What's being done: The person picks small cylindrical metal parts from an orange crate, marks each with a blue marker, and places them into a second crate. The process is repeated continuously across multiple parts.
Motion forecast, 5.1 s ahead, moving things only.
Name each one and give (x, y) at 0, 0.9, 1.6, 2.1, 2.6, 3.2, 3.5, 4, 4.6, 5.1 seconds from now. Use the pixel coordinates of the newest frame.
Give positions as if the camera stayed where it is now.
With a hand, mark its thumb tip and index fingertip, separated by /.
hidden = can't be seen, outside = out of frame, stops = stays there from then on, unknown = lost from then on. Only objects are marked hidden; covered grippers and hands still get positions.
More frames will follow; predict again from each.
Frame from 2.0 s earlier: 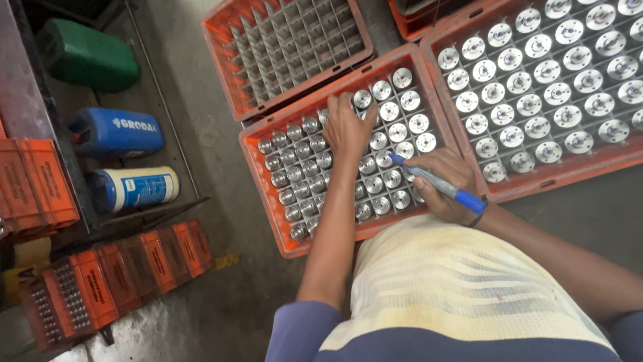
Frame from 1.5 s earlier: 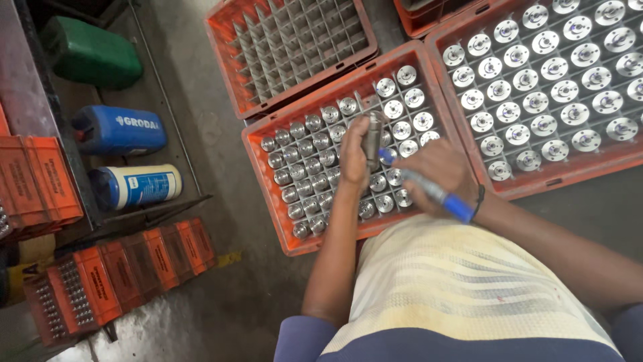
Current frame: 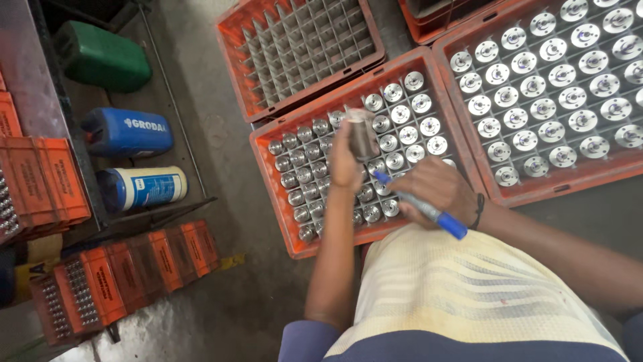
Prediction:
blue marker: (420, 204) (439, 186) (419, 194) (428, 190) (431, 185) (421, 187) (420, 201) (431, 183) (417, 196) (435, 186)
cylindrical metal part: (361, 136) (352, 116) (357, 109) stops
cylindrical metal part: (337, 118) hidden (364, 149) (372, 153) (339, 116) stops
cylindrical metal part: (345, 136) (345, 136) (345, 136) (345, 136) (345, 136) (370, 155) (371, 159) (347, 132) stops
cylindrical metal part: hidden hidden hidden hidden (367, 127) (367, 127) (367, 127) (367, 127) (366, 140) (377, 152)
left hand: (343, 116)/(370, 113) (369, 130)/(346, 104) (347, 129)/(365, 122) (366, 138)/(371, 130) (353, 138)/(334, 129) (360, 139)/(377, 135) (376, 142)/(371, 134) (354, 143)/(341, 120) (355, 127)/(370, 122) (377, 135)/(378, 122)
right hand: (401, 200)/(395, 187) (417, 179)/(412, 166) (400, 191)/(391, 177) (407, 185)/(400, 172) (409, 182)/(403, 168) (401, 181)/(394, 169) (400, 201)/(393, 188) (410, 178)/(403, 166) (399, 192)/(391, 179) (413, 179)/(406, 166)

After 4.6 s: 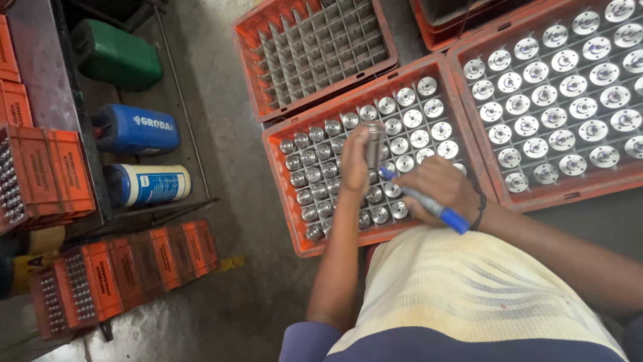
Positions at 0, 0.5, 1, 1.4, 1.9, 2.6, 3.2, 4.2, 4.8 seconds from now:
blue marker: (424, 201) (442, 192) (448, 187) (449, 185) (428, 212) (434, 209) (451, 191) (429, 204) (433, 189)
cylindrical metal part: (374, 145) (385, 157) (369, 134) hidden hidden (376, 131) stops
cylindrical metal part: hidden hidden hidden (371, 138) (364, 152) (382, 165) (382, 150) stops
left hand: (363, 132)/(379, 127) (386, 141)/(386, 128) (371, 146)/(356, 127) (386, 148)/(374, 141) (344, 132)/(372, 128) (376, 150)/(383, 142) (363, 165)/(352, 155) (369, 151)/(362, 156) (326, 150)/(321, 151)
right hand: (406, 197)/(399, 183) (421, 184)/(414, 171) (425, 182)/(421, 166) (428, 180)/(423, 165) (410, 208)/(403, 193) (412, 207)/(405, 193) (425, 186)/(421, 170) (409, 197)/(401, 184) (413, 183)/(406, 169)

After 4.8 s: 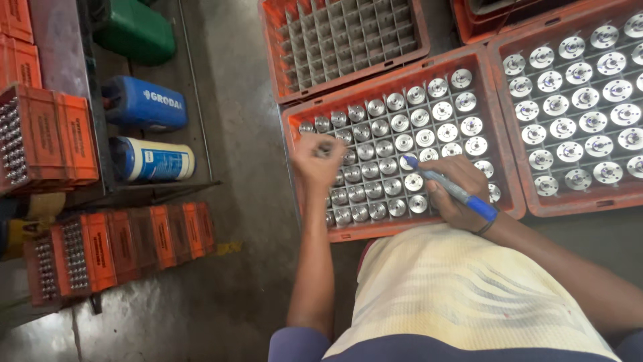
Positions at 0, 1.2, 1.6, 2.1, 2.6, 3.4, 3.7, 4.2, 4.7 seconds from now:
blue marker: (450, 188) (435, 202) (437, 194) (436, 191) (424, 191) (435, 190) (435, 190) (443, 187) (443, 186)
cylindrical metal part: (323, 150) (380, 164) (360, 154) hidden hidden hidden (367, 152) stops
cylindrical metal part: (362, 132) (362, 132) (362, 132) (362, 132) (374, 150) (357, 135) (355, 122) (364, 133) (364, 133)
left hand: (341, 140)/(335, 141) (384, 149)/(379, 142) (368, 161)/(357, 144) (372, 141)/(353, 129) (365, 136)/(380, 132) (367, 145)/(355, 124) (367, 128)/(351, 108) (350, 106)/(346, 108) (367, 116)/(350, 104)
right hand: (430, 180)/(424, 166) (412, 197)/(405, 186) (418, 189)/(412, 174) (418, 186)/(411, 173) (402, 189)/(396, 174) (414, 185)/(409, 169) (415, 185)/(410, 171) (421, 180)/(416, 166) (422, 180)/(417, 166)

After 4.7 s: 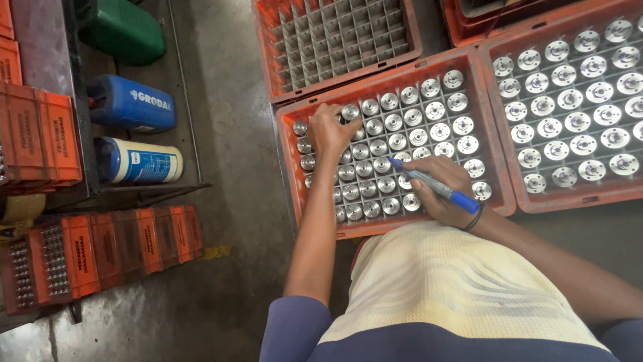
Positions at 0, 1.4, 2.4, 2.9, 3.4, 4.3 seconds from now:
blue marker: (435, 185) (429, 187) (418, 205) (422, 189) (418, 202) (420, 193)
cylindrical metal part: (333, 119) (333, 119) (372, 164) (336, 119) stops
left hand: (359, 117)/(343, 106) (349, 129)/(332, 111) (374, 145)/(370, 138) (331, 131)/(322, 116) (311, 130)/(333, 120) (344, 142)/(327, 130)
right hand: (414, 179)/(409, 166) (409, 183)/(404, 169) (397, 203)/(391, 189) (402, 187)/(396, 174) (400, 199)/(393, 185) (400, 190)/(394, 175)

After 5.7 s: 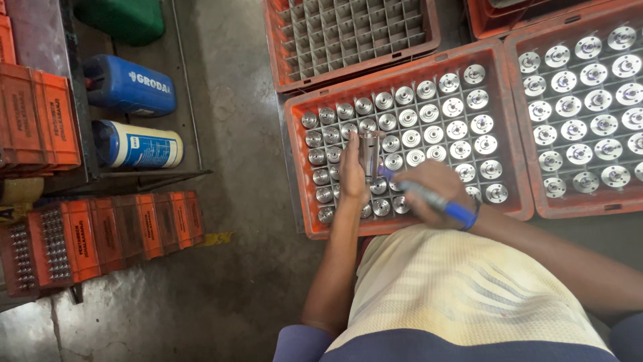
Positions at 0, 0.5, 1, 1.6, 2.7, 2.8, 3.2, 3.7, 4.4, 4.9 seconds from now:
blue marker: (427, 197) (428, 189) (433, 188) (422, 197) (428, 189) (415, 198) (413, 206) (415, 195) (412, 199) (409, 205)
cylindrical metal part: (370, 154) (342, 148) (352, 150) stops
cylindrical metal part: (334, 154) (329, 154) (325, 155) (362, 167) (333, 154) stops
cylindrical metal part: (316, 156) (316, 156) (316, 156) (316, 156) (303, 157) (300, 156) (356, 166) (322, 157) (319, 158) (317, 159)
cylindrical metal part: (313, 138) (313, 138) (313, 138) (313, 138) (313, 138) (313, 138) (313, 138) (313, 138) (301, 147) (356, 167)
left hand: (351, 134)/(377, 136) (350, 145)/(338, 142) (331, 159)/(315, 148) (347, 149)/(355, 150) (312, 159)/(294, 145) (282, 164)/(300, 143) (338, 151)/(357, 146) (329, 150)/(319, 149) (284, 142)/(289, 128) (351, 148)/(354, 142)
right hand: (403, 195)/(396, 180) (407, 186)/(401, 171) (412, 182)/(405, 168) (400, 194)/(392, 180) (406, 182)/(398, 168) (395, 194)/(388, 181) (390, 204)/(381, 191) (395, 192)/(387, 179) (392, 194)/(385, 183) (388, 202)/(381, 192)

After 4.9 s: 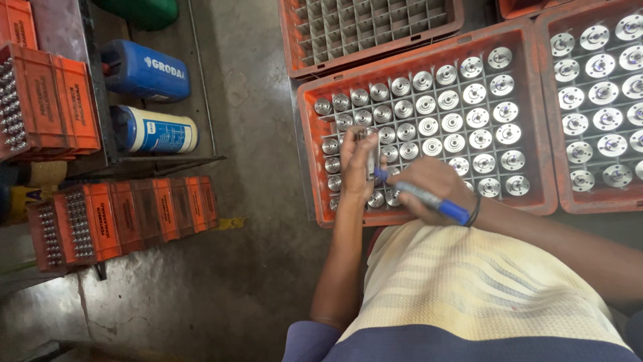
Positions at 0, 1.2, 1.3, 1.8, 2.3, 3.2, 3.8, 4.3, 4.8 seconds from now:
blue marker: (423, 196) (416, 188) (417, 197) (420, 196) (436, 181) (425, 194) (434, 176) (437, 176) (435, 185)
cylindrical metal part: (370, 156) (326, 125) stops
cylindrical metal part: (344, 122) (363, 146) (370, 148) (364, 149) (357, 139) (344, 122) stops
cylindrical metal part: (341, 102) (341, 102) (341, 102) (341, 102) (337, 102) (380, 149) (340, 103) stops
cylindrical metal part: (323, 107) (323, 107) (323, 107) (323, 107) (323, 107) (323, 107) (322, 107) (308, 117) (378, 146)
left hand: (365, 136)/(368, 130) (346, 124)/(371, 123) (353, 128)/(378, 127) (359, 130)/(363, 128) (346, 110)/(331, 96) (380, 128)/(376, 119) (329, 115)/(317, 99) (288, 116)/(302, 103) (367, 124)/(385, 123)
right hand: (401, 192)/(395, 182) (396, 187)/(390, 173) (399, 192)/(390, 175) (402, 194)/(395, 181) (414, 176)/(409, 163) (405, 191)/(400, 178) (415, 172)/(409, 158) (415, 172)/(409, 157) (411, 182)/(405, 172)

